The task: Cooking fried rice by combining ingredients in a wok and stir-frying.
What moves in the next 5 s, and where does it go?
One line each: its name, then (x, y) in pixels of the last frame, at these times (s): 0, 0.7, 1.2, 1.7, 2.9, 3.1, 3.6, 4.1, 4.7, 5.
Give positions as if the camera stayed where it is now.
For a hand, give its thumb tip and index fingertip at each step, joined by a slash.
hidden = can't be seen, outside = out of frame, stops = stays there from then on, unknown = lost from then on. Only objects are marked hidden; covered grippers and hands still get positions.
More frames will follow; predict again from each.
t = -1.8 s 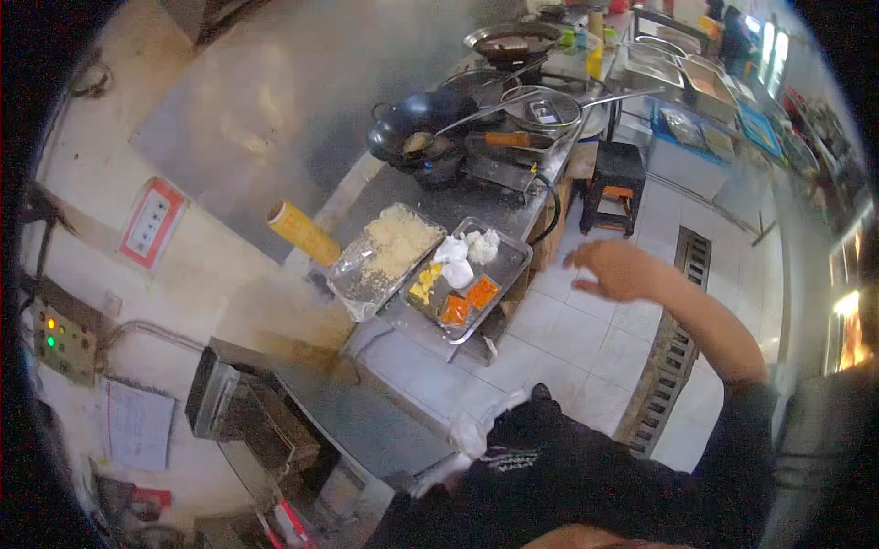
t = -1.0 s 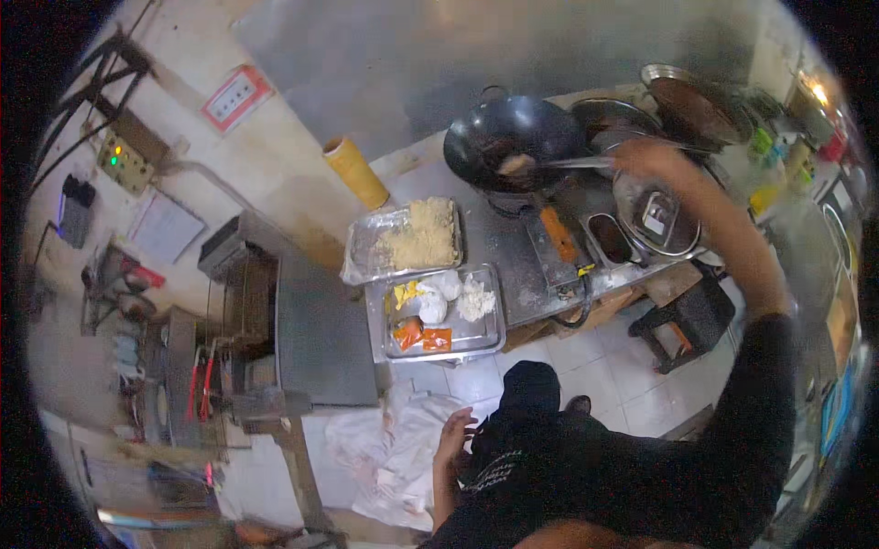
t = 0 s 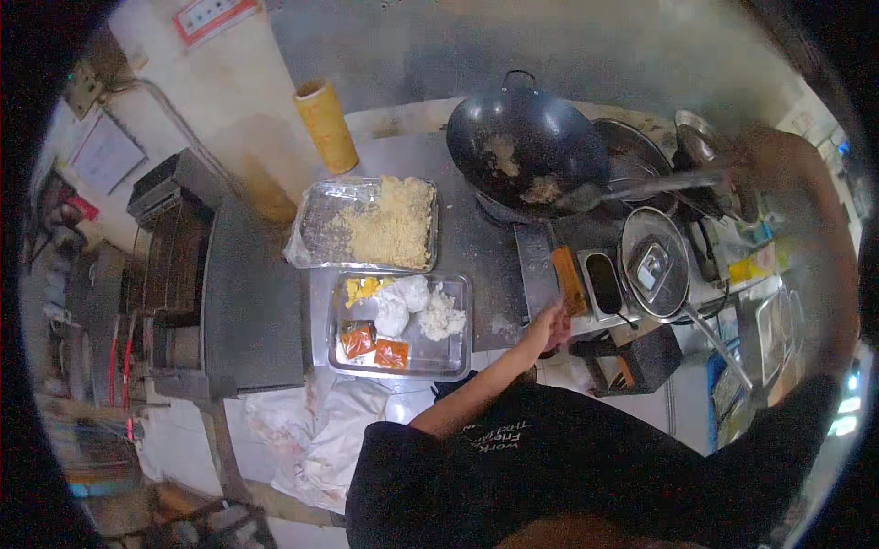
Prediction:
long metal spatula: (648, 185) (577, 191) (620, 191) (654, 187) (629, 179) (622, 168) (559, 163) (600, 164) (621, 197) (578, 179)
left hand: (556, 303)/(565, 313) (574, 265)/(571, 270) (576, 262)/(570, 268) (573, 269)/(570, 276) (555, 278)/(566, 282) (581, 257)/(582, 263) (557, 263)/(556, 268) (537, 268)/(534, 270) (538, 269)/(536, 272) (563, 269)/(560, 270)
right hand: (730, 177)/(713, 155) (652, 193)/(639, 179) (668, 199)/(660, 191) (712, 181)/(698, 170) (695, 177)/(684, 167) (665, 174)/(660, 166) (627, 199)/(620, 184) (656, 173)/(653, 161) (675, 203)/(671, 198) (637, 195)/(634, 188)

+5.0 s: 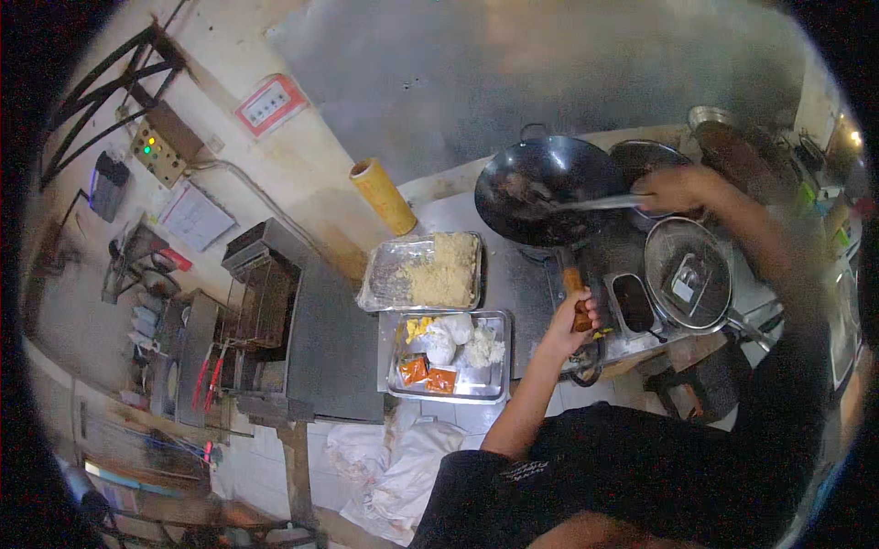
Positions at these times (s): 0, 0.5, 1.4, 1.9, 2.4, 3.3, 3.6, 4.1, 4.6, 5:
long metal spatula: (588, 205) (618, 209) (632, 203) (643, 195) (612, 196) (584, 178) (616, 188) (618, 192) (576, 192) (612, 203)
left hand: (585, 290)/(585, 292) (570, 291)/(572, 298) (545, 294)/(551, 293) (562, 295)/(569, 296) (587, 294)/(589, 296) (584, 286)/(592, 283) (574, 291)/(584, 286) (607, 289)/(607, 293) (629, 283)/(632, 290) (637, 283)/(643, 297)
right hand: (643, 207)/(645, 202) (668, 207)/(664, 200) (681, 185)/(677, 175) (689, 173)/(685, 159) (656, 173)/(652, 167) (648, 181)/(629, 166) (659, 184)/(647, 169) (686, 177)/(680, 167) (640, 192)/(633, 177) (673, 165)/(670, 160)

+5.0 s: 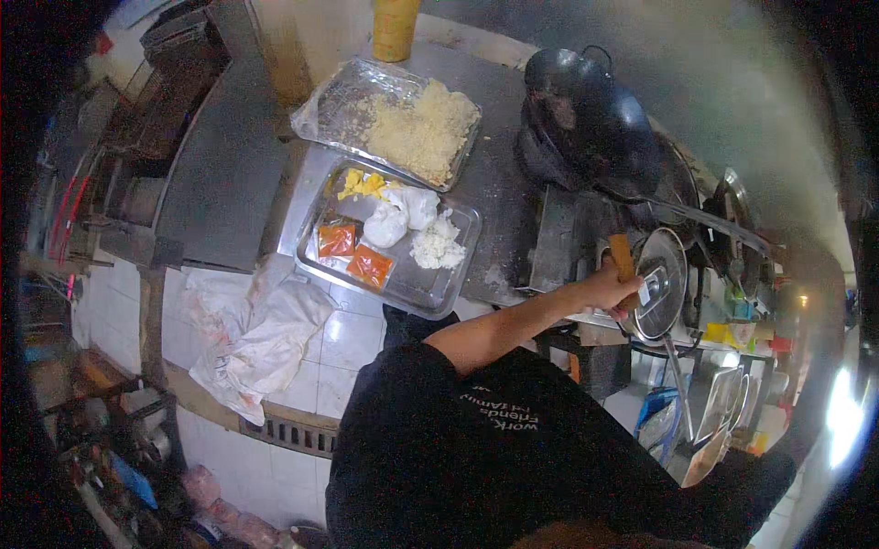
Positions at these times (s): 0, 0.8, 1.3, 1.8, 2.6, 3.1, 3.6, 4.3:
long metal spatula: (694, 214) (623, 186) stops
gold foil seasoning sachet: hidden (350, 224) (350, 224) (347, 224) (343, 225) (342, 228) (350, 241) (504, 300)
left hand: (642, 278)/(633, 290) (637, 287)/(629, 290) (604, 265)/(593, 277) (383, 255)/(377, 250) (334, 235)/(329, 234) (340, 232)/(329, 221) (341, 241)/(336, 233) (493, 289)/(495, 288)
right hand: (764, 247)/(755, 234) (673, 258)/(675, 248) (651, 326)/(664, 325) (584, 308)/(599, 289) (668, 286)/(680, 284) (677, 319)/(685, 315) (512, 299)/(535, 282) (482, 303)/(488, 297)

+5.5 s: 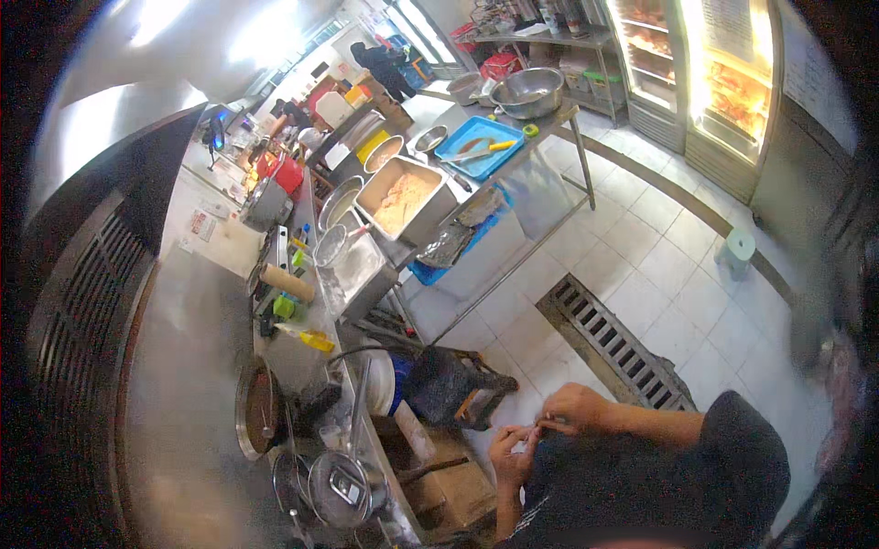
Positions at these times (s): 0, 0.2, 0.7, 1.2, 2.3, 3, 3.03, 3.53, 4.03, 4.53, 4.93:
gold foil seasoning sachet: (538, 427) (547, 377) (606, 188) (617, 96) (533, 87) (528, 76) (529, 77) (550, 65) (612, 47) (664, 92) (675, 170)
black-handled scissors: hidden hidden hidden hidden hidden hidden hidden hidden (569, 54) (635, 88) (647, 149)
left hand: (532, 432)/(530, 431) (547, 377)/(545, 380) (602, 183)/(604, 183) (606, 103)/(627, 107) (535, 87)/(537, 87) (514, 80)/(515, 80) (519, 80)/(520, 80) (551, 63)/(551, 65) (604, 45)/(606, 48) (653, 86)/(655, 92) (664, 158)/(665, 165)
right hand: (546, 426)/(540, 418) (564, 377)/(557, 371) (617, 178)/(616, 180) (623, 93)/(621, 96) (519, 35)/(518, 34) (534, 46)/(539, 44) (535, 47)/(539, 45) (477, 72)/(474, 73) (564, 46)/(571, 55) (637, 81)/(634, 86) (653, 139)/(646, 142)

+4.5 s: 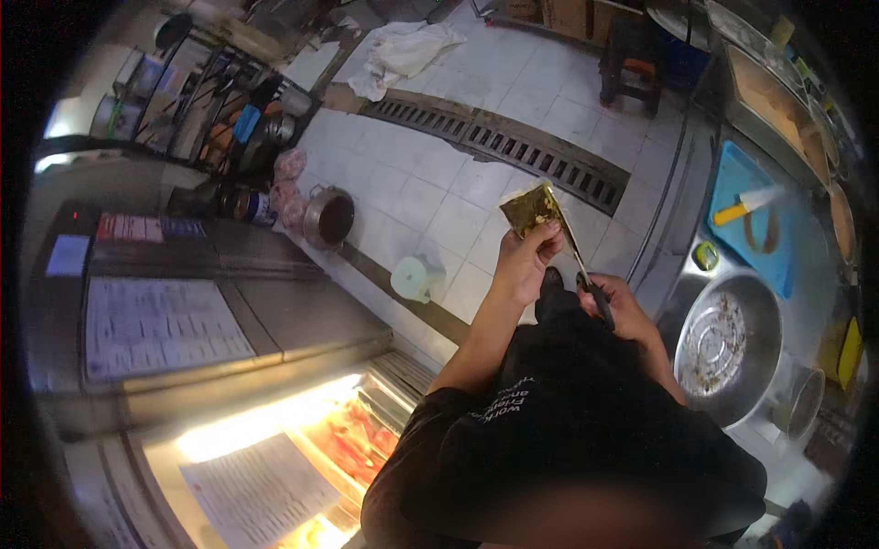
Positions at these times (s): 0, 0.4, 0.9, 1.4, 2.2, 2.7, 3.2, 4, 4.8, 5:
gold foil seasoning sachet: (532, 211) (524, 75) (528, 11) outside outside outside outside outside outside outside
black-handled scissors: (586, 279) (566, 135) (545, 35) outside outside outside stops
left hand: (553, 228)/(551, 222) (538, 84)/(537, 84) (532, 17)/(533, 20) outside outside outside outside outside outside outside
right hand: (581, 301)/(587, 305) (556, 132)/(567, 146) (531, 28)/(536, 43) outside outside outside outside outside outside outside

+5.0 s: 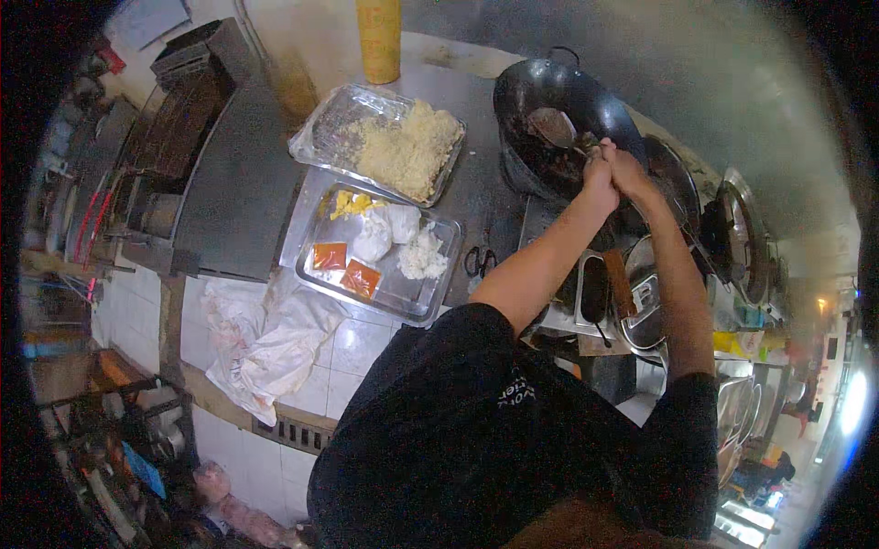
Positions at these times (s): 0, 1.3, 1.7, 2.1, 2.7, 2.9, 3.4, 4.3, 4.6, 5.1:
long metal spatula: (578, 147) (578, 147) (578, 147) (616, 184) (639, 180) (659, 201) (658, 252) (653, 201) (679, 229) (694, 263)
gold foil seasoning sachet: (591, 144) (599, 158) (585, 154) (577, 140) (389, 269) (407, 264) (566, 118) (542, 131) (562, 174) hidden
left hand: (592, 145)/(604, 141) (606, 157)/(611, 157) (588, 146)/(589, 151) (589, 146)/(594, 158) (401, 283)/(401, 271) (405, 284)/(415, 277) (562, 114)/(550, 107) (547, 104)/(560, 78) (526, 134)/(529, 121) (523, 146)/(514, 135)
right hand: (600, 147)/(595, 151) (608, 164)/(606, 168) (589, 172)/(594, 173) (624, 199)/(632, 199) (713, 216)/(714, 206) (743, 217)/(741, 209) (675, 260)/(684, 256) (654, 214)/(657, 206) (671, 238)/(673, 231) (676, 270)/(676, 253)

